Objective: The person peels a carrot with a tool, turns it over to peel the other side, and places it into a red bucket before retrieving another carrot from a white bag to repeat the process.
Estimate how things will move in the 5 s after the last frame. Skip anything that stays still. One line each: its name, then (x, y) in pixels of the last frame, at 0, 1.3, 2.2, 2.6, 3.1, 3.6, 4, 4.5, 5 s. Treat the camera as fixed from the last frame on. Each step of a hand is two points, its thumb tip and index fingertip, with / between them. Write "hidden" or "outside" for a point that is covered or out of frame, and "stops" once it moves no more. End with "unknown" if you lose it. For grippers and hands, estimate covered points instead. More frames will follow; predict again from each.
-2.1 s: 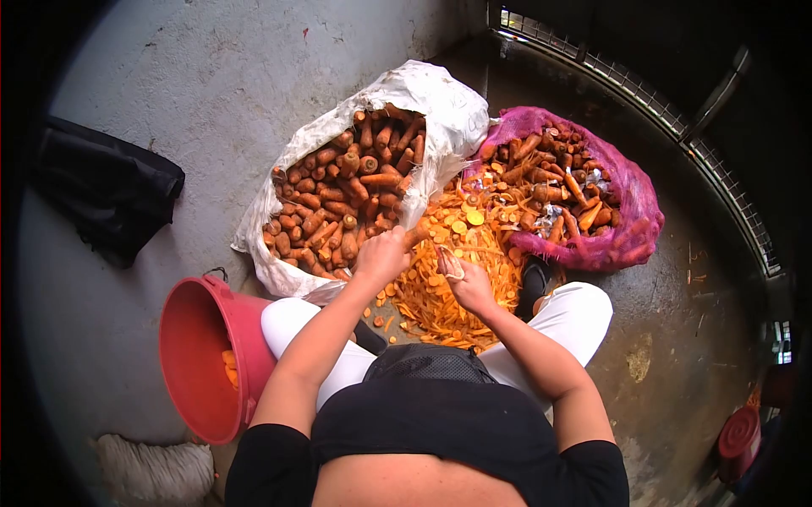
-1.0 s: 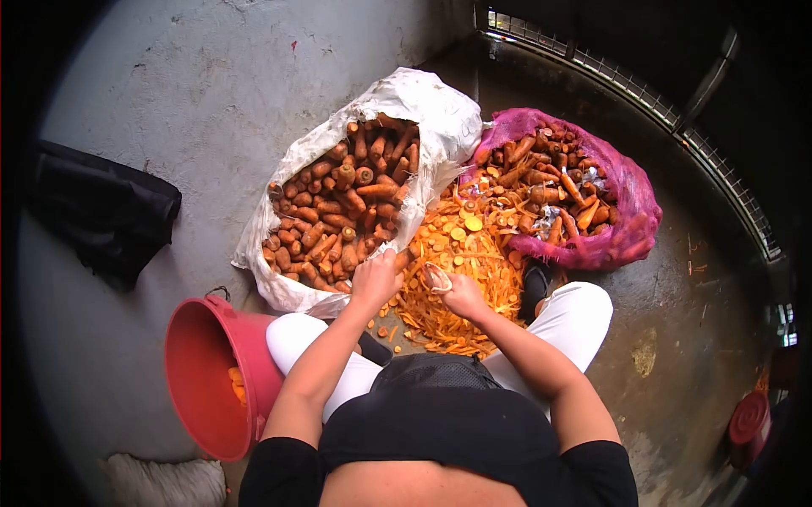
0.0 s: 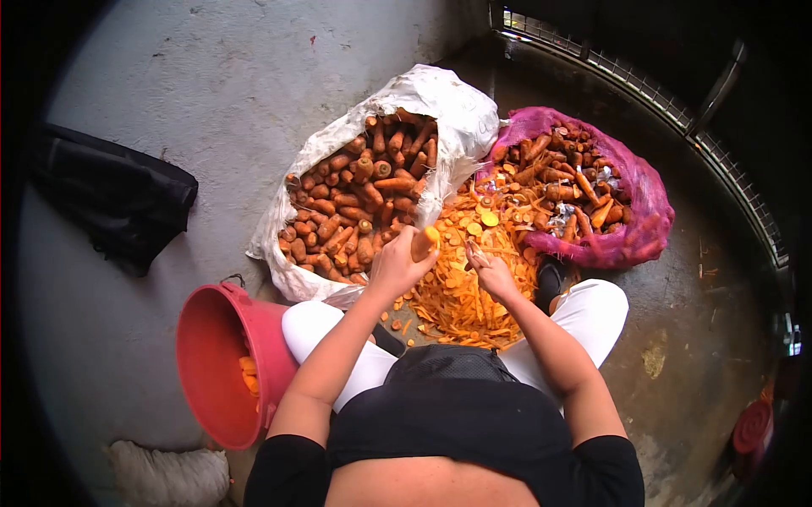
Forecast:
large carrot: (422, 243) (399, 225) (403, 255) (400, 259) (408, 261) (389, 268) (388, 275) (393, 284) (400, 288)
red-handled knife: (469, 253) (457, 266) (467, 262) (423, 264) (431, 266) (473, 293) (469, 290) (467, 279) (468, 271)
Y-shaped vegetable peeler: (477, 257) (465, 276) (481, 267) (443, 298) (443, 287) (479, 296) (473, 292) (470, 285) (469, 281)
left hand: (434, 256)/(418, 238) (405, 235)/(397, 217) (411, 263)/(400, 248) (411, 266)/(399, 253) (418, 270)/(405, 258) (410, 278)/(401, 265) (388, 271)/(394, 258) (385, 257)/(401, 268) (384, 258)/(402, 268)
right hand: (468, 257)/(470, 270) (456, 273)/(458, 279) (477, 261)/(482, 270) (437, 291)/(446, 286) (438, 284)/(444, 281) (472, 299)/(486, 309) (469, 294)/(480, 303) (472, 289)/(477, 296) (470, 282)/(475, 289)

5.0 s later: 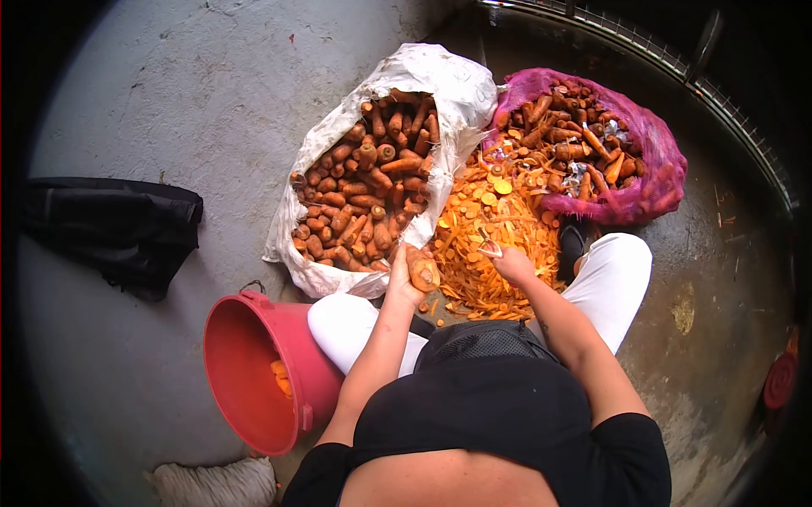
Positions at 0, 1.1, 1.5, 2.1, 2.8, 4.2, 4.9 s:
large carrot: (421, 269) (431, 259) (429, 257) (433, 262) (398, 273) (424, 235) (437, 245)
red-handled knife: (488, 242) (490, 229) (495, 270) (495, 270) (489, 318) (442, 220) (442, 220)
Y-shaped vegetable peeler: (491, 252) (493, 237) (518, 212) (503, 220) (493, 310) (451, 209) (443, 242)
left hand: (401, 240)/(421, 248) (409, 236)/(432, 239) (416, 238)/(435, 240) (421, 238)/(443, 244) (393, 256)/(402, 265) (411, 213)/(436, 214) (426, 225)/(444, 222)
right hand: (491, 253)/(498, 260) (490, 243)/(488, 244) (510, 213)/(518, 214) (497, 240)/(509, 219) (499, 311)/(492, 305) (452, 191)/(457, 194) (435, 212)/(453, 222)

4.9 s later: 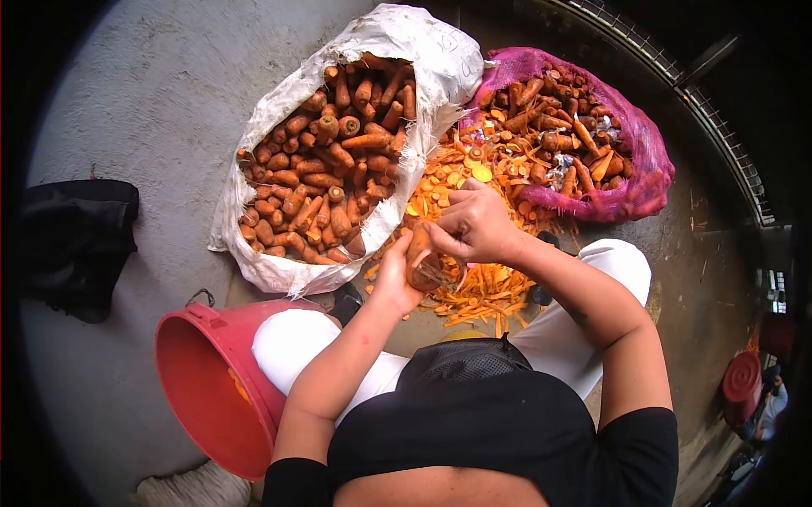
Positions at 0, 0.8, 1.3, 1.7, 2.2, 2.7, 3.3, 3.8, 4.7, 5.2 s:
large carrot: (422, 257) (422, 271) (417, 268) (409, 254) (415, 258) (426, 275) (415, 253) (415, 260) (413, 255) (420, 268)
Y-shaped vegetable peeler: (440, 267) (437, 271) (476, 182) (426, 265) (430, 270) (472, 182) (428, 268) (430, 277) (428, 269) (435, 251)
left hand: (408, 232)/(432, 229) (412, 234)/(441, 236) (402, 241)/(432, 246) (395, 231)/(418, 229) (404, 233)/(426, 234) (410, 245)/(439, 247) (403, 227)/(421, 225) (407, 231)/(427, 230) (403, 230)/(422, 228) (408, 239)/(432, 241)
right hand: (432, 227)/(453, 241) (429, 224)/(454, 237) (475, 143)/(487, 163) (419, 224)/(444, 238) (424, 231)/(453, 242) (473, 151)/(489, 172) (422, 227)/(450, 240) (420, 233)/(450, 244) (419, 228)/(449, 239) (428, 211)/(454, 227)

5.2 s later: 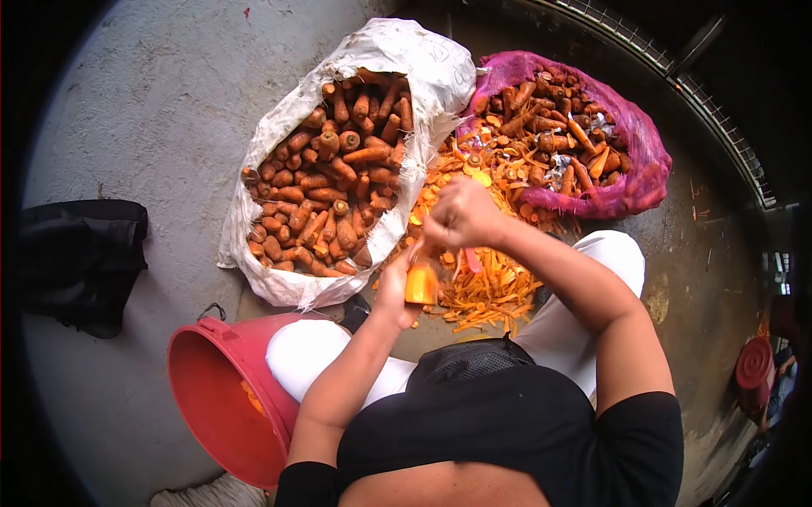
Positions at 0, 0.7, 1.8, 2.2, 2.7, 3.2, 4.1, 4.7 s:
Y-shaped vegetable peeler: (435, 255) (431, 267) (433, 257) (438, 276) (457, 205) (433, 271) (431, 267) (470, 189)
right hand: (426, 218)/(453, 232) (425, 228)/(450, 240) (427, 218)/(446, 230) (426, 234)/(451, 243) (454, 162)/(466, 184) (422, 232)/(447, 241) (425, 223)/(448, 236) (469, 156)/(488, 175)

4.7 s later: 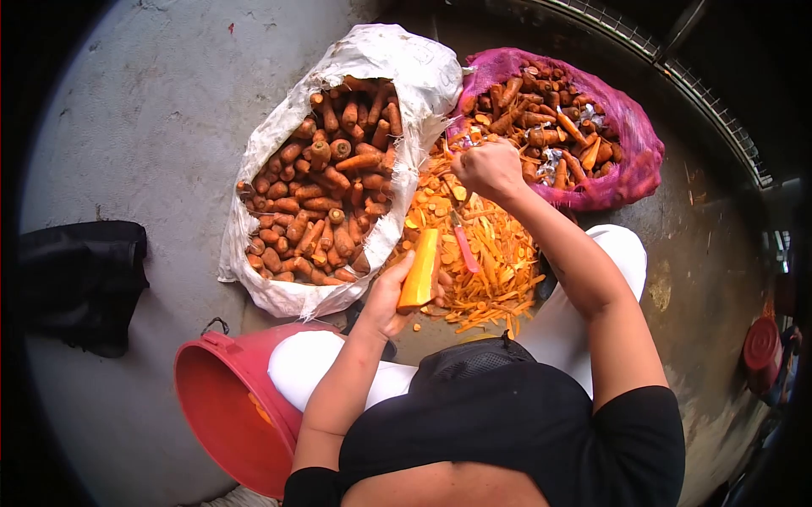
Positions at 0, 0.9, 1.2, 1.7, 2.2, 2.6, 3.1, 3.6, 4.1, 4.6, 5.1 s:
large carrot: (421, 270) (420, 271) (407, 267) (427, 273) (408, 266) (427, 273) (407, 270) (427, 272) (410, 272) (406, 258) (416, 268)
Y-shaped vegetable peeler: (459, 190) (461, 191) (427, 257) (466, 193) (422, 266) (460, 208) (424, 281) (462, 184) (426, 275) (447, 216) (432, 243)
left hand: (408, 249)/(439, 253) (405, 249)/(435, 255) (398, 240)/(422, 239) (410, 254)/(436, 257) (396, 242)/(421, 238) (411, 258)/(435, 258) (395, 243)/(419, 242) (411, 255)/(440, 256) (399, 242)/(423, 238) (392, 243)/(422, 242) (401, 245)/(425, 246)
right hand: (456, 158)/(477, 175) (462, 159)/(479, 176) (419, 219)/(438, 232) (463, 163)/(479, 178) (418, 226)/(438, 239) (453, 166)/(474, 182) (414, 235)/(440, 244) (460, 146)/(475, 162) (412, 233)/(437, 244) (440, 169)/(451, 189) (427, 199)/(444, 216)

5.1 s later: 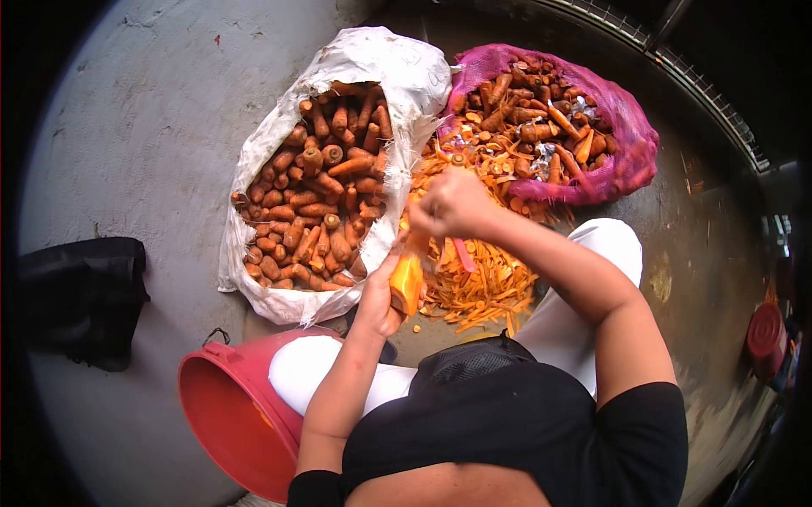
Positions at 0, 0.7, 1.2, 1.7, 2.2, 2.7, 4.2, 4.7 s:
large carrot: (407, 273) (383, 258) (375, 242) (360, 233) (396, 221) (371, 219) (356, 227) (357, 232)
red-handled knife: (462, 251) (462, 251) (413, 206) (343, 244) (219, 215) (220, 249) (172, 334) (170, 338)
Y-shaped vegetable peeler: (421, 247) (455, 249) (449, 253) (452, 214) (440, 184) (442, 199) (416, 238) (408, 238)
left hand: (391, 250)/(416, 250) (360, 241)/(387, 241) (365, 235)/(376, 232) (348, 236)/(356, 232) (382, 237)/(388, 225) (389, 241)/(384, 225) (358, 247)/(345, 238) (360, 251)/(351, 243)
right hand: (414, 203)/(433, 219) (459, 260)/(471, 251) (458, 260)/(468, 248) (462, 236)/(456, 226) (430, 215)/(418, 194) (425, 210)/(425, 208) (401, 245)/(414, 251) (395, 244)/(414, 259)

